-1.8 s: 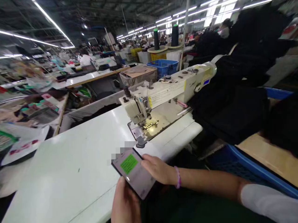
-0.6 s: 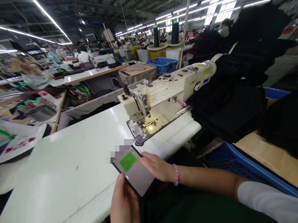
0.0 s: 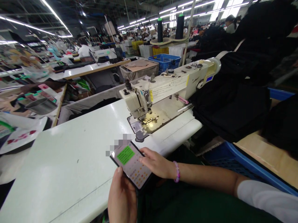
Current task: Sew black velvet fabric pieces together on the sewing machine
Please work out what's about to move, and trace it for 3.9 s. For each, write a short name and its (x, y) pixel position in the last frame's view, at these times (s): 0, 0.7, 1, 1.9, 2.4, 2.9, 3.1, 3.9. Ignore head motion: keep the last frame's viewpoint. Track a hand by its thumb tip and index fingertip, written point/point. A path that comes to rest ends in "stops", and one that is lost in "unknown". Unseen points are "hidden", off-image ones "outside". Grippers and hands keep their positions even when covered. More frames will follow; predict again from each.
right hand: (138, 159)/(137, 159) (140, 174)/(134, 157) (140, 172)/(134, 157) (135, 176)/(135, 155) (135, 175)/(135, 155) (142, 160)/(135, 158) (142, 160)/(134, 158) (139, 154)/(140, 162)

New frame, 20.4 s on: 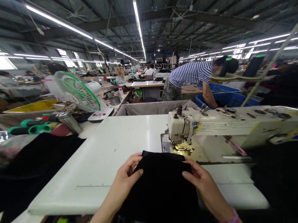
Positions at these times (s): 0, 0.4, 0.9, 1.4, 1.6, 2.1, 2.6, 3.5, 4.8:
black velvet fabric piece: (162, 187) (169, 194) (173, 200) (173, 203) (174, 203) (174, 204) (175, 202) (159, 186) (161, 175)
left hand: (144, 170)/(144, 164) (146, 167)/(147, 165) (146, 168)/(145, 166) (146, 167)/(144, 167) (146, 167)/(144, 167) (146, 167)/(138, 164) (148, 172)/(137, 167) (170, 149)/(171, 150) (154, 147)/(145, 149)
right hand: (183, 169)/(180, 164) (194, 169)/(192, 165) (204, 179)/(200, 171) (206, 178)/(206, 172) (206, 178)/(206, 172) (202, 171)/(201, 171) (202, 169)/(205, 169) (197, 211)/(188, 211) (194, 196)/(187, 197)

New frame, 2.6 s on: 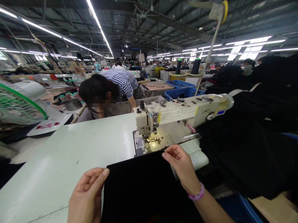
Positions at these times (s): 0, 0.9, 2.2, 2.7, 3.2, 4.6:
black velvet fabric piece: (141, 189) (130, 183) (131, 171) (130, 171) (132, 171) (124, 134)
left hand: (112, 174)/(102, 172) (140, 145)/(141, 145) (123, 147)/(114, 152) (124, 156)/(117, 155) (121, 160)/(115, 154) (142, 149)/(146, 142)
right hand: (163, 153)/(166, 152) (163, 188)/(157, 192) (161, 177)/(155, 181) (161, 178)/(155, 182) (161, 178)/(155, 182) (150, 147)/(146, 146)

